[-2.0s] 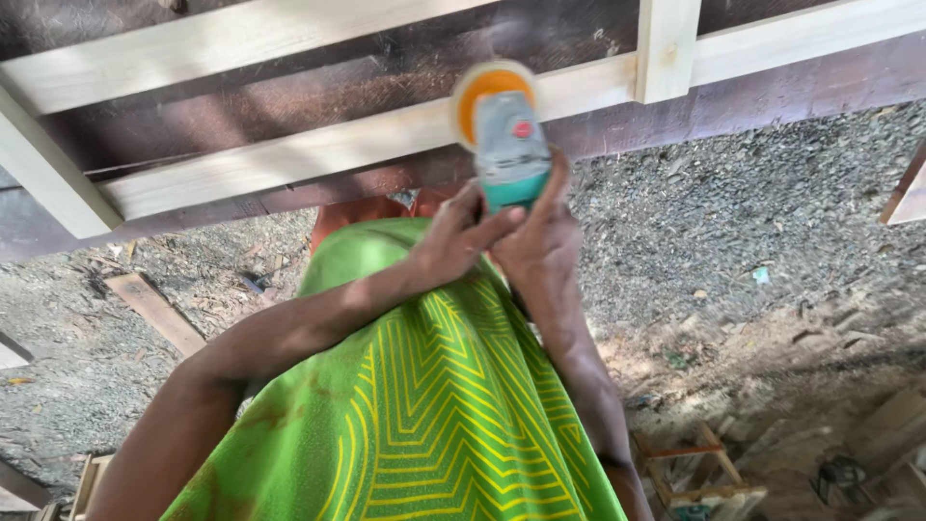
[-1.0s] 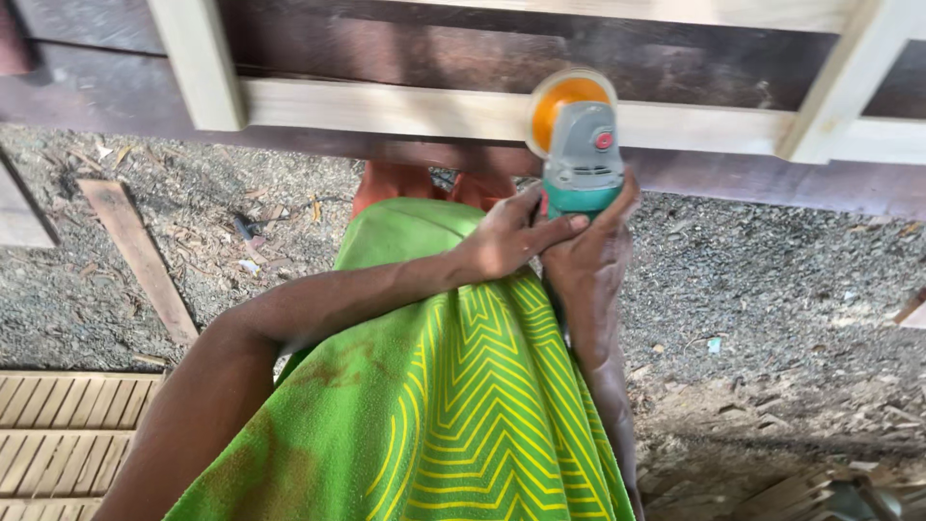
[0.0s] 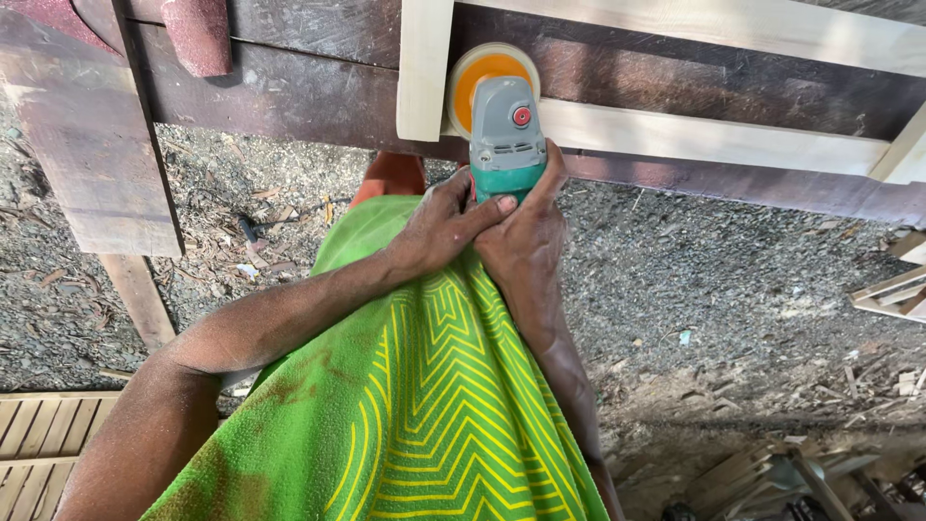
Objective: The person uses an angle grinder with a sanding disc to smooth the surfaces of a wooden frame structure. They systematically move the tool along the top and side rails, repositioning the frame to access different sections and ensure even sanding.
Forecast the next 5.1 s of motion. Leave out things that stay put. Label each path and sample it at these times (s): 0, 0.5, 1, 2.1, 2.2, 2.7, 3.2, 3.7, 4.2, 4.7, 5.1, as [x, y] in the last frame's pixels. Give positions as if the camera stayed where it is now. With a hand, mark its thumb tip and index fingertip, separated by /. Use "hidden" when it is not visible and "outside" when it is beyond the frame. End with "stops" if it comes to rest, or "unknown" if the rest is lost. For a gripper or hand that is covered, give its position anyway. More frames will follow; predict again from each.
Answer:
teal and grey angle grinder with orange sanding disc: [508, 162] [512, 196] [616, 231] [560, 165] [440, 168] [232, 196] [221, 168] [232, 182] [235, 23] outside outside
left hand: [508, 200]/[500, 176] [512, 234]/[506, 206] [615, 270]/[596, 245] [424, 191]/[387, 137] [367, 212]/[324, 159] [229, 226]/[282, 186] [224, 190]/[285, 160] [237, 201]/[297, 174] [239, 60]/[321, 57] outside outside
right hand: [473, 183]/[550, 134] [480, 213]/[560, 171] [586, 248]/[656, 221] [526, 217]/[602, 140] [421, 217]/[455, 126] [249, 224]/[207, 151] [228, 197]/[168, 119] [230, 194]/[176, 127] [237, 70]/outside outside outside

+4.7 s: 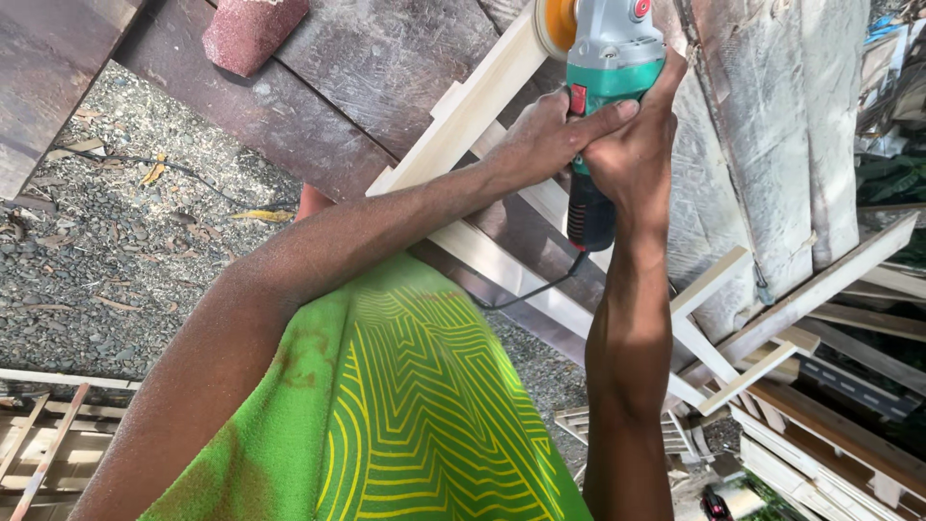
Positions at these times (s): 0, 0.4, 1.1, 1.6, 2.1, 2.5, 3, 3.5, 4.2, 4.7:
teal and grey angle grinder with orange sanding disc: [615, 65] [574, 101] [588, 75] [392, 246] [485, 200] [665, 102] [567, 237] [634, 356] [701, 428] [660, 367]
left hand: [625, 116]/[600, 145] [585, 146]/[573, 141] [594, 127]/[570, 137] [405, 278]/[411, 259] [493, 240]/[487, 223] [669, 152]/[634, 161] [570, 276]/[558, 247] [584, 378]/[578, 343] [576, 280]/[604, 250] [466, 213]/[506, 180]
right hand: [586, 102]/[648, 54] [547, 134]/[610, 84] [555, 117]/[621, 63] [372, 263]/[411, 204] [460, 221]/[515, 169] [632, 142]/[698, 96] [547, 264]/[610, 213] [611, 369]/[663, 347] [684, 427]/[692, 415] [630, 370]/[673, 356]

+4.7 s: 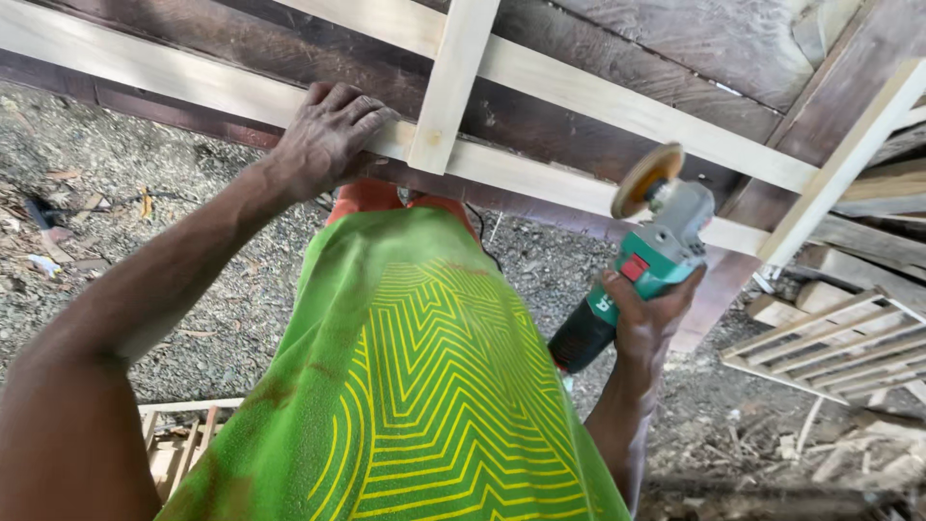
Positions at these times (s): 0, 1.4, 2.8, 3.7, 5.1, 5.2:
teal and grey angle grinder with orange sanding disc: [654, 256] [435, 72] outside [462, 46] outside outside
left hand: [372, 166]/[391, 110] [435, 95]/[469, 100] outside/[521, 14] [464, 63]/[478, 57] outside outside
right hand: [608, 273]/[674, 238] [422, 124]/[446, 22] outside [445, 81]/outside outside outside

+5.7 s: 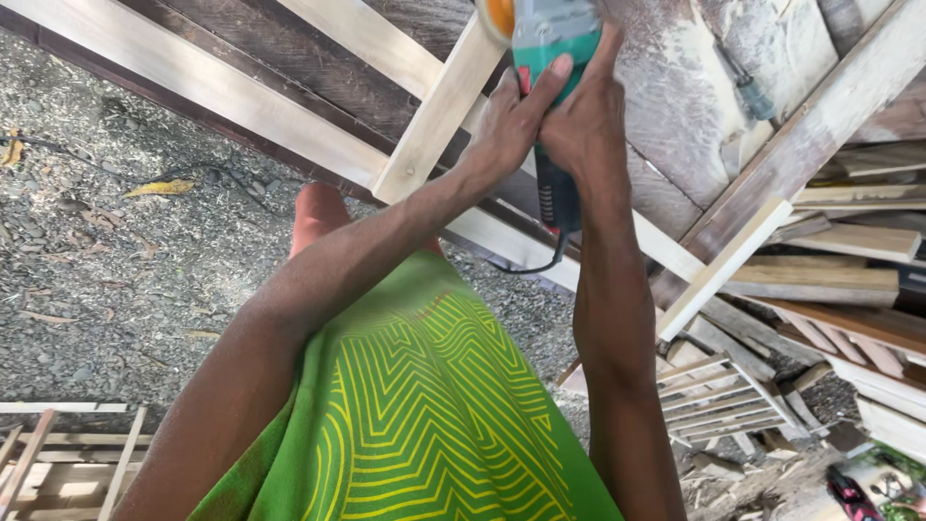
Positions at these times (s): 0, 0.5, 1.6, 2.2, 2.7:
teal and grey angle grinder with orange sanding disc: [557, 41] [473, 228] [691, 423] [651, 495] [673, 511]
left hand: [558, 73]/[542, 86] [480, 258]/[492, 238] [554, 362]/[588, 318] [640, 390]/[681, 363] [632, 433]/[618, 401]
right hand: [532, 76]/[600, 15] [464, 258]/[511, 195] [680, 437]/[687, 411] [651, 497]/[641, 484] [665, 511]/[677, 493]

